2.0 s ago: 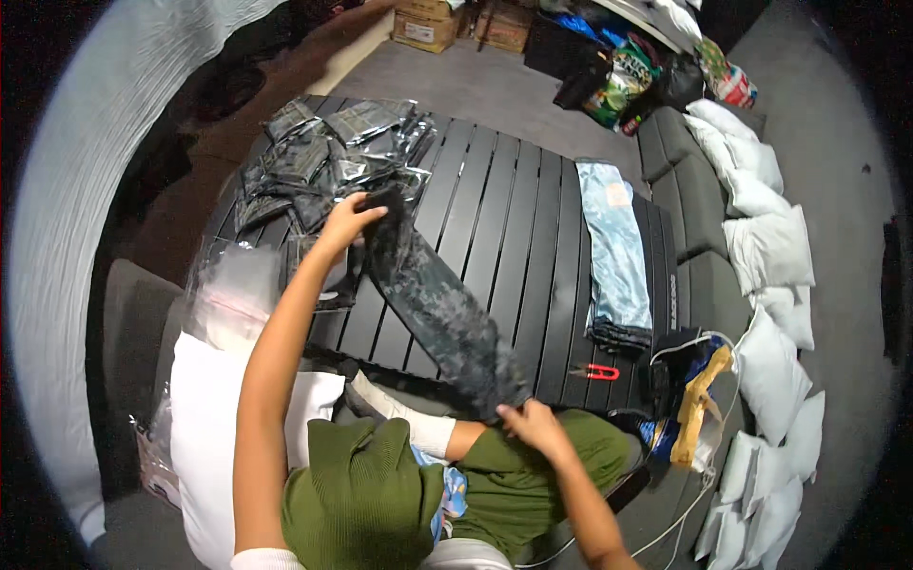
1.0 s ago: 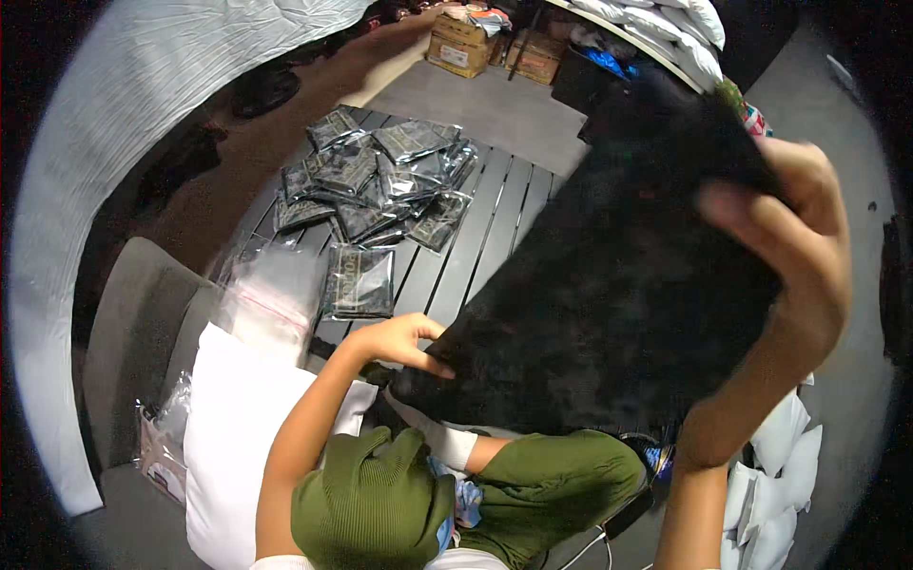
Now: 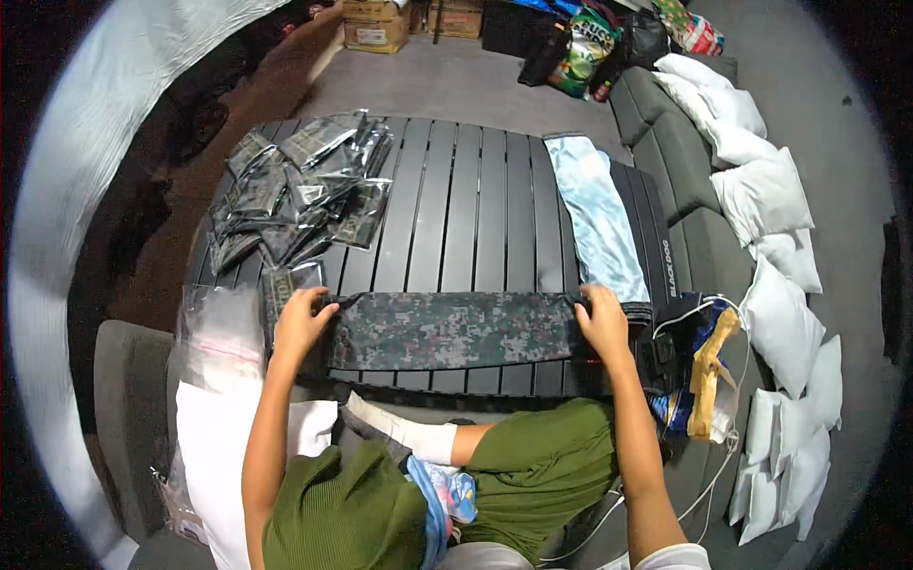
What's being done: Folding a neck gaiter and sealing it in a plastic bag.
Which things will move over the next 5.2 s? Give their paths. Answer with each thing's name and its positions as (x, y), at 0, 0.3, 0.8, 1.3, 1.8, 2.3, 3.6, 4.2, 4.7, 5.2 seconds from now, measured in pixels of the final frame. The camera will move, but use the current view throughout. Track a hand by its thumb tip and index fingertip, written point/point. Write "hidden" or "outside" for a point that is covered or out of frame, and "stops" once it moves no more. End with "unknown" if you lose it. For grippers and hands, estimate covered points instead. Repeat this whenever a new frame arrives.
dark camouflage neck gaiter: (456, 329) (451, 331) (452, 333) (461, 332) (447, 328) (451, 326) (445, 332) (447, 331) (434, 331) (433, 327)
bagged camouflage neck gaiter: (290, 288) (290, 288) (290, 288) (290, 288) (282, 284) (259, 263) (254, 274) stops
left hand: (333, 307)/(324, 289) (324, 307)/(323, 292) (323, 348)/(318, 341) (348, 319)/(339, 311) (310, 311)/(303, 303) (287, 254)/(266, 246) (330, 297)/(319, 290) (332, 295)/(320, 300) (300, 294)/(295, 305) (307, 302)/(299, 309)
right hand: (581, 307)/(587, 293) (580, 311)/(582, 300) (597, 336)/(602, 328) (581, 305)/(583, 302) (575, 310)/(579, 307) (576, 312)/(579, 309) (568, 316)/(573, 308) (569, 314)/(576, 307) (562, 291)/(566, 292) (563, 278)/(571, 285)

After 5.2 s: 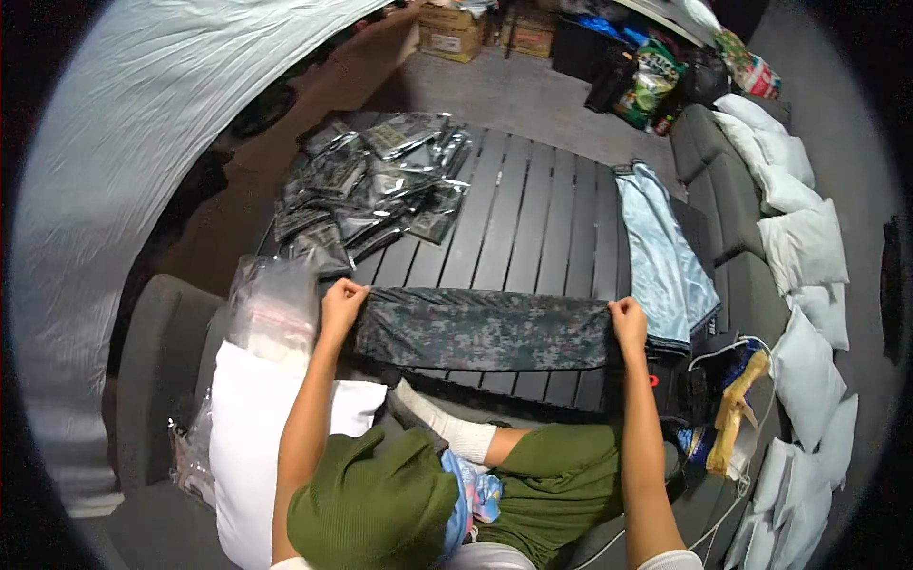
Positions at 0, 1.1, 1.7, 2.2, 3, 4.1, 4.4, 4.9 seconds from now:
dark camouflage neck gaiter: (485, 329) (484, 328) (487, 322) (487, 323) (490, 325) (457, 322) (436, 319) (427, 321)
left hand: (366, 287)/(357, 293) (362, 313)/(357, 306) (365, 289)/(359, 287) (362, 295)/(361, 288) (383, 305)/(377, 286) (538, 315)/(539, 306) (499, 307)/(509, 318) (381, 313)/(383, 316)
right hand: (611, 301)/(617, 308) (604, 323)/(609, 313) (608, 307)/(610, 303) (615, 300)/(622, 291) (600, 297)/(611, 281) (577, 310)/(588, 312) (524, 336)/(518, 323) (584, 309)/(575, 302)

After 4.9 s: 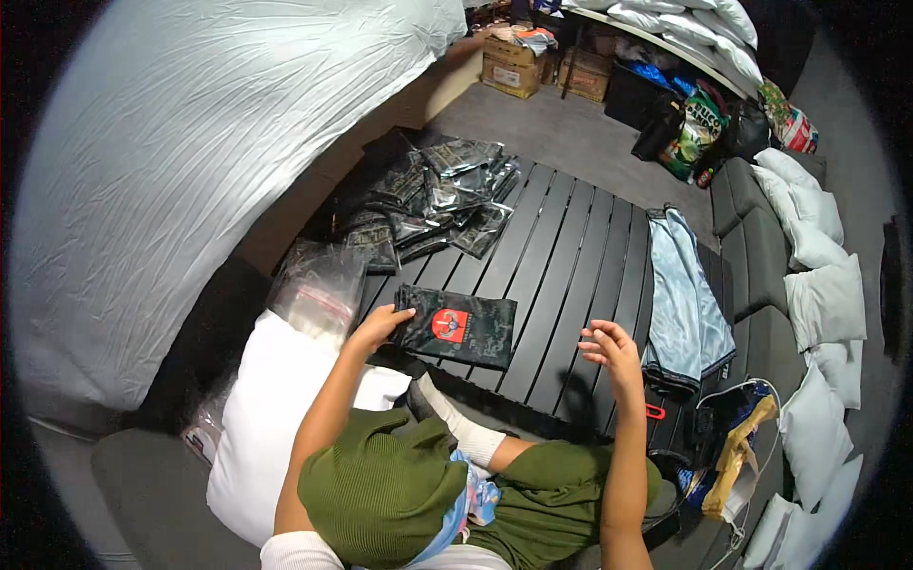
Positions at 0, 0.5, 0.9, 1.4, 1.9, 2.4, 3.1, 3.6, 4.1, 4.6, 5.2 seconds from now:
dark camouflage neck gaiter: (455, 326) (454, 324) (468, 326) (460, 322) (484, 324) (491, 331) (489, 326) (487, 323) (479, 323) (483, 319) (499, 337)
left hand: (414, 311)/(414, 315) (406, 302)/(395, 295) (423, 304)/(420, 298) (407, 297)/(408, 278) (498, 356)/(507, 320) (465, 389)/(500, 377) (470, 303)/(472, 323) (465, 303)/(458, 319) (477, 324)/(475, 295) (466, 362)/(485, 326) (472, 320)/(473, 316)
right hand: (600, 331)/(593, 324) (568, 341)/(565, 336) (561, 345)/(561, 340) (550, 352)/(552, 343) (535, 379)/(524, 344) (512, 413)/(507, 363) (520, 309)/(528, 320) (517, 302)/(530, 319) (487, 328)/(497, 298) (509, 368)/(505, 336) (525, 338)/(528, 336)

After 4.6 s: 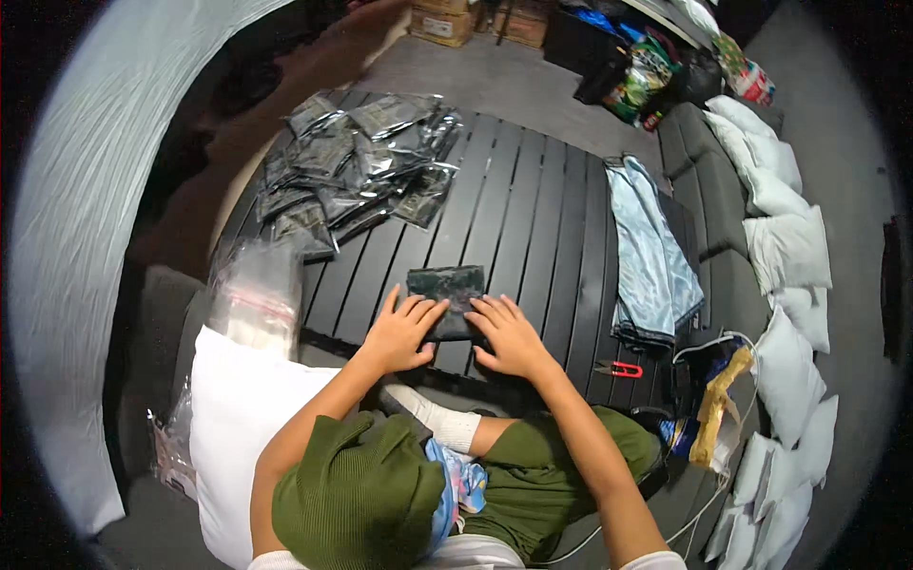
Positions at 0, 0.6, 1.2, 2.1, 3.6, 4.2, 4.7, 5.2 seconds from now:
dark camouflage neck gaiter: (447, 301) (468, 320) (473, 322) stops
clear plastic bag: hidden hidden hidden hidden (275, 286) (386, 192) (511, 342) (480, 310)
left hand: (434, 348)/(449, 307) (435, 303)/(435, 297) (462, 343)/(470, 305) (334, 319)/(334, 322) (256, 297)/(253, 293) (335, 202)/(358, 178) (495, 284)/(508, 282) (475, 272)/(477, 245)
right hand: (480, 347)/(472, 313) (495, 315)/(497, 311) (488, 342)/(498, 304) (762, 437)/(758, 411) (528, 324)/(525, 328) (511, 309)/(508, 281) (555, 296)/(536, 292) (519, 305)/(515, 303)

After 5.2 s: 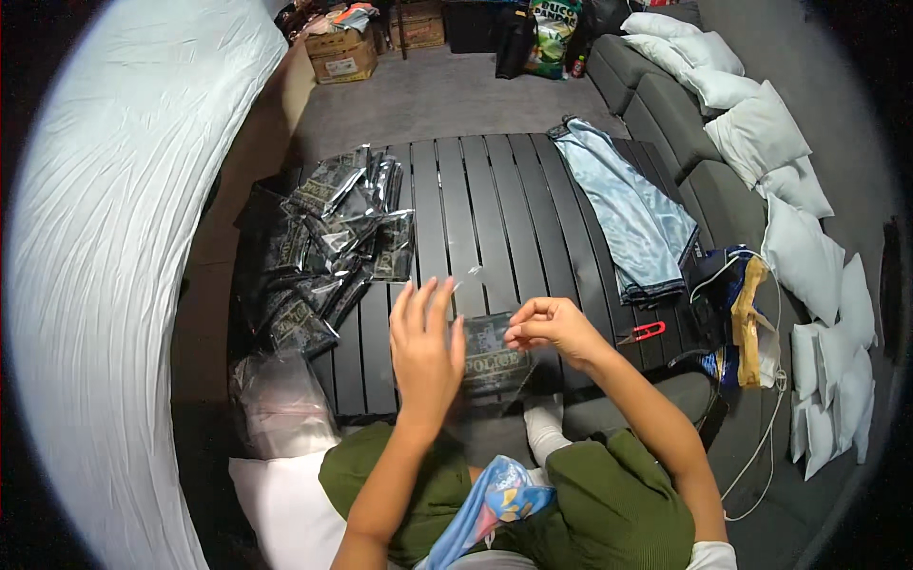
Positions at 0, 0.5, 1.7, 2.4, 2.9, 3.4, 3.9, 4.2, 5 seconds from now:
dark camouflage neck gaiter: (494, 353) (494, 353) (494, 353) (494, 353) (494, 353) (494, 353) (497, 351) (497, 339) (496, 335)
clear plastic bag: (482, 349) (491, 341) (450, 401) (484, 282) (474, 331) (405, 257) (474, 307) (484, 304) (476, 297)
left hand: (463, 319)/(453, 293) (479, 325)/(475, 316) (438, 336)/(446, 350) (507, 375)/(521, 356) (436, 321)/(440, 308) (379, 298)/(372, 277) (461, 328)/(461, 309) (461, 328)/(460, 308) (465, 332)/(464, 316)
right hand: (517, 326)/(514, 325) (493, 328)/(487, 320) (453, 384)/(431, 371) (471, 348)/(467, 293) (480, 360)/(472, 337) (550, 333)/(548, 326) (523, 372)/(516, 374) (527, 349)/(526, 342) (503, 339)/(502, 332)

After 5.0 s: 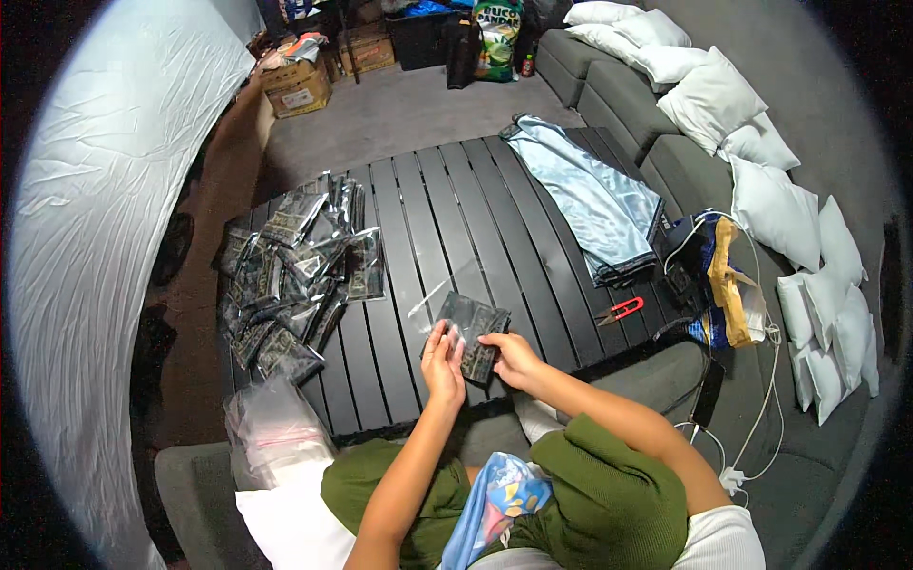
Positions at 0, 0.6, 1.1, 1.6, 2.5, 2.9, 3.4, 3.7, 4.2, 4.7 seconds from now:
dark camouflage neck gaiter: (472, 335) (498, 349) (507, 367) (513, 320) (491, 333) (493, 328) (491, 315) (482, 337) (476, 331) (469, 336)
clear plastic bag: (449, 302) (363, 277) (430, 309) (450, 304) (447, 316) (476, 312) (501, 305) (497, 331) (489, 334) (489, 337)
left hand: (443, 338)/(441, 323) (383, 318)/(386, 297) (447, 339)/(450, 320) (465, 355)/(478, 311) (481, 365)/(495, 309) (481, 369)/(506, 314) (500, 381)/(534, 334) (512, 390)/(550, 339) (428, 330)/(441, 304) (448, 341)/(463, 317)
right hand: (482, 339)/(480, 332) (526, 346)/(506, 338) (535, 355)/(516, 354) (538, 315)/(510, 313) (529, 322)/(506, 314) (535, 322)/(509, 315) (535, 327)/(517, 322) (538, 333)/(516, 334) (514, 355)/(491, 341) (507, 359)/(482, 345)

